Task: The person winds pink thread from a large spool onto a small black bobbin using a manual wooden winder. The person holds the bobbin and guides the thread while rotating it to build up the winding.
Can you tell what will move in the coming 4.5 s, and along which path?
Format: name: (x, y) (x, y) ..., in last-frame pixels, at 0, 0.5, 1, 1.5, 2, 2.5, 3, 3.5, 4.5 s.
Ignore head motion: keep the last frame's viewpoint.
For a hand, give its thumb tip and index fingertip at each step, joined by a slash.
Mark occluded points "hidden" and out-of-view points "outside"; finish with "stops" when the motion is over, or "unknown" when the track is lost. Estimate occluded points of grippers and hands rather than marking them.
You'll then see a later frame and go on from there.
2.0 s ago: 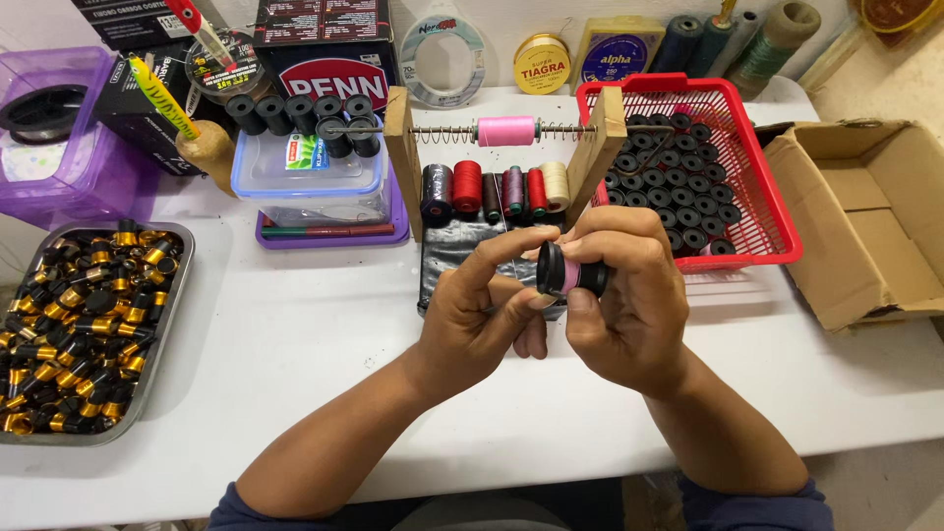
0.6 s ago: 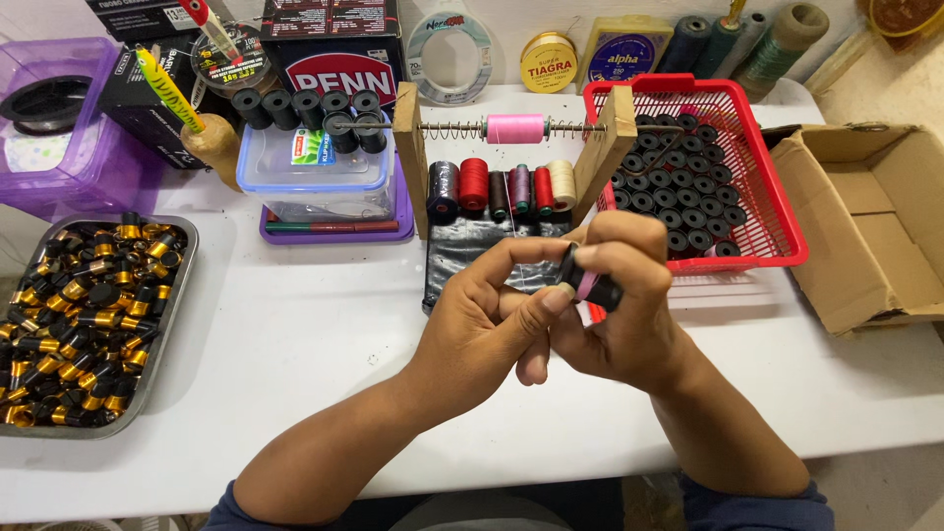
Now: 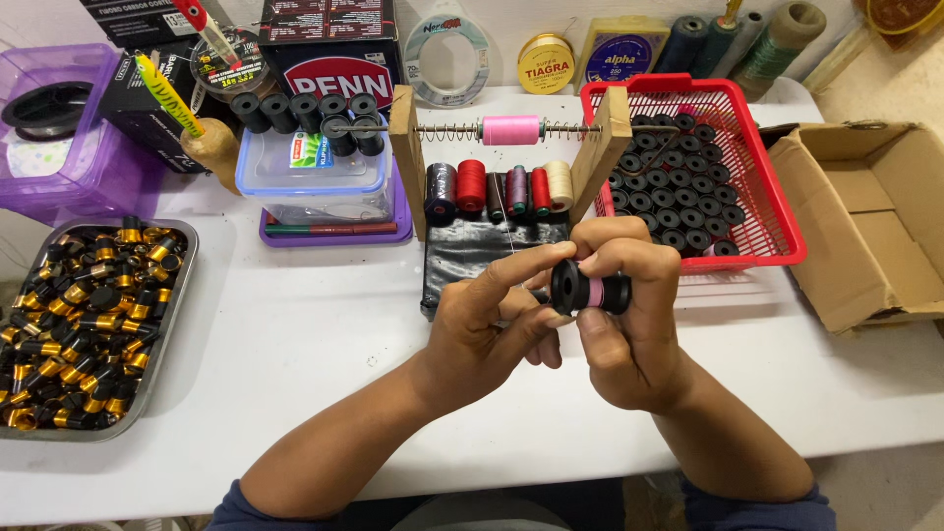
black bobbin with pink thread: (590, 291) (579, 274) (636, 202) (537, 303) (603, 312) (576, 244) (549, 314) (640, 246) (531, 299)
left hand: (562, 316)/(568, 250) (550, 298)/(560, 233) (565, 313)/(569, 305) (499, 251)/(498, 247) (520, 251)/(520, 249) (528, 324)/(528, 319) (511, 255)/(509, 252) (546, 287)/(547, 261) (496, 229)/(491, 231)
right hand: (581, 320)/(584, 272) (578, 300)/(580, 242) (638, 223)/(655, 184) (541, 333)/(538, 288) (610, 353)/(631, 294) (571, 276)/(585, 231) (552, 347)/(551, 293) (645, 274)/(670, 230) (545, 329)/(541, 289)

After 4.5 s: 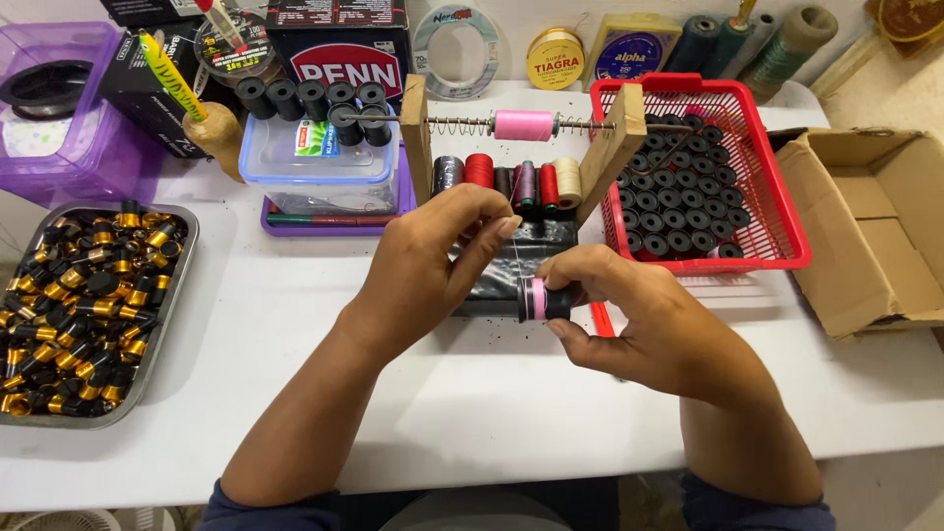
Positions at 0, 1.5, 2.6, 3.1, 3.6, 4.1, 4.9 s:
black bobbin with pink thread: (541, 298) (545, 287) (567, 272) (569, 308) (628, 257) (565, 270) (576, 305)
left hand: (510, 226)/(504, 228) (502, 246)/(497, 245) (537, 305)/(531, 301) (528, 254)/(523, 256) (553, 313)/(566, 291) (528, 315)/(528, 313) (534, 267)/(527, 267)
right hand: (555, 328)/(553, 288) (552, 317)/(553, 271) (575, 300)/(576, 254) (577, 343)/(593, 290) (642, 291)/(665, 243) (574, 298)/(583, 253) (589, 343)/(607, 283)

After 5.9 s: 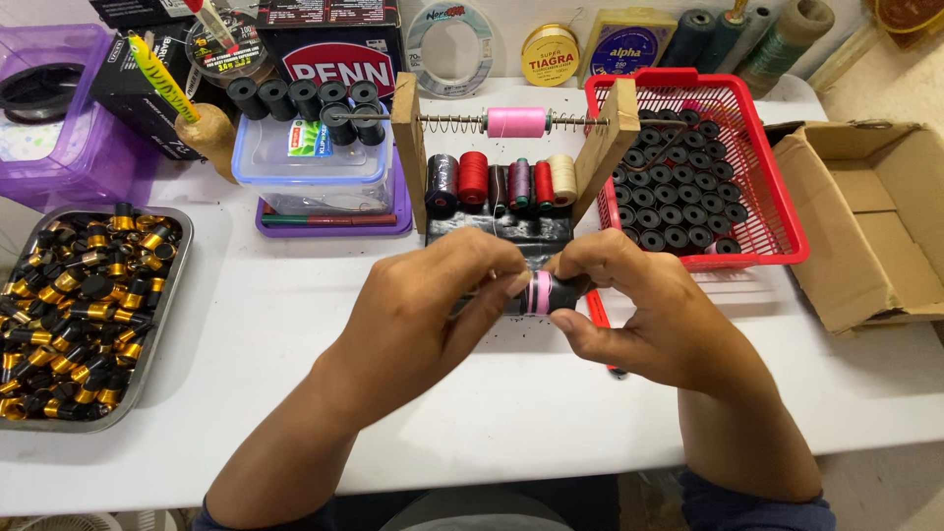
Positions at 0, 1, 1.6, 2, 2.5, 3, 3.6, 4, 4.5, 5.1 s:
black bobbin with pink thread: (544, 292) (572, 283) (571, 274) (571, 264) (551, 306) (640, 267) (615, 216) (566, 251) (545, 292) (569, 282)
left hand: (516, 281)/(513, 277) (531, 318)/(527, 308) (529, 320)/(530, 317) (522, 336)/(526, 335) (513, 276)/(508, 275) (540, 292)/(539, 269) (536, 354)/(532, 344) (518, 324)/(516, 326) (508, 254)/(505, 255) (527, 262)/(519, 265)
right hand: (557, 321)/(565, 273) (587, 315)/(601, 265) (582, 302)/(597, 252) (581, 293)/(595, 245) (562, 339)/(566, 288) (654, 302)/(693, 250) (628, 241)/(648, 211) (569, 278)/(576, 249) (554, 326)/(556, 286) (577, 319)/(593, 270)

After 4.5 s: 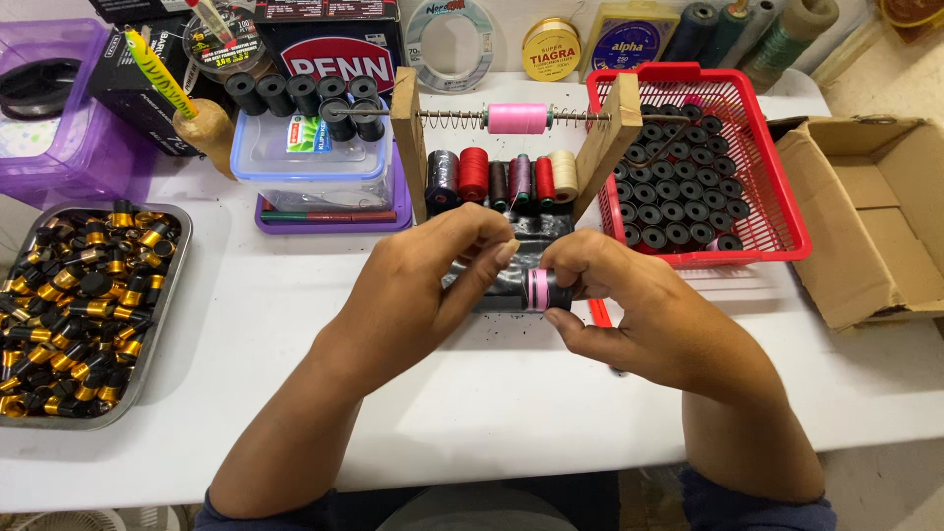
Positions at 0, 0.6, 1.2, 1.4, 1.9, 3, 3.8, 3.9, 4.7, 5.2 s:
black bobbin with pink thread: (546, 289) (569, 279) (576, 240) (547, 272) (537, 303) (587, 258) (538, 302) (541, 299) (545, 314) (603, 285)
left hand: (509, 251)/(505, 251) (528, 259)/(520, 262) (528, 333)/(512, 332) (519, 319)/(509, 322) (512, 258)/(501, 261) (522, 328)/(525, 313) (514, 275)/(509, 276) (518, 277)/(512, 279) (519, 269)/(517, 266) (537, 283)/(530, 282)
right hand: (554, 323)/(556, 283) (577, 316)/(594, 267) (579, 271)/(590, 231) (548, 297)/(559, 275) (545, 328)/(545, 304) (592, 289)/(597, 243) (543, 326)/(541, 306) (543, 325)/(544, 301) (548, 339)/(542, 306) (602, 322)/(634, 273)

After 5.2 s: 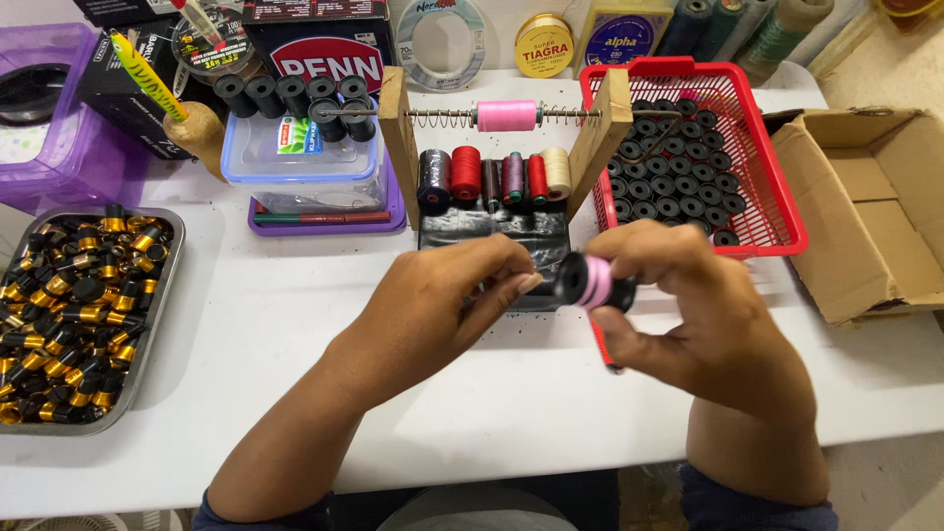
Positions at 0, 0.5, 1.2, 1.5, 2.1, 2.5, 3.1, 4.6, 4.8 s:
black bobbin with pink thread: (594, 283) (622, 239) (560, 273) (537, 306) (562, 296) (598, 275) (618, 217) (539, 285) (543, 279)
left hand: (529, 282)/(522, 282) (545, 367)/(549, 338) (516, 341)/(519, 330) (506, 293)/(507, 290) (521, 274)/(517, 273) (524, 275)/(520, 278) (534, 358)/(543, 334) (474, 258)/(476, 252) (472, 257)/(474, 251)
right hand: (595, 320)/(626, 271) (623, 271)/(653, 225) (559, 303)/(564, 260) (539, 331)/(542, 296) (565, 328)/(589, 294) (610, 314)/(645, 258) (636, 238)/(656, 199) (558, 309)/(555, 266) (562, 299)/(559, 259)

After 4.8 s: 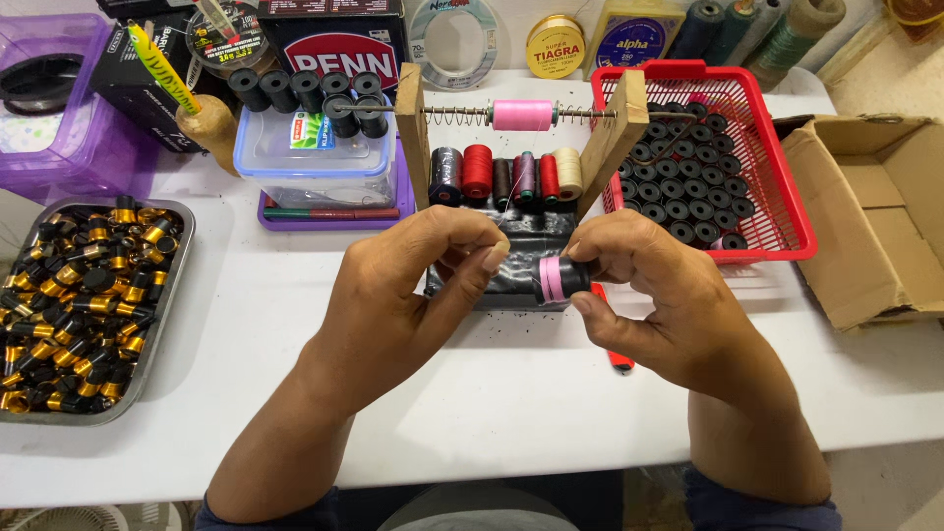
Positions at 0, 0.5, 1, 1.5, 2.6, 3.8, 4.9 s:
black bobbin with pink thread: (559, 279) (554, 286) (567, 302) (628, 205) (562, 213) (508, 288) (607, 242)
left hand: (493, 255)/(494, 249) (488, 249)/(487, 246) (519, 240)/(520, 237) (545, 277)/(537, 274) (528, 325)/(510, 328) (457, 285)/(462, 289) (526, 313)/(532, 307)
right hand: (577, 299)/(576, 259) (573, 309)/(574, 266) (586, 335)/(597, 295) (644, 231)/(672, 194) (580, 212)/(585, 202) (519, 293)/(513, 272) (633, 247)/(626, 230)

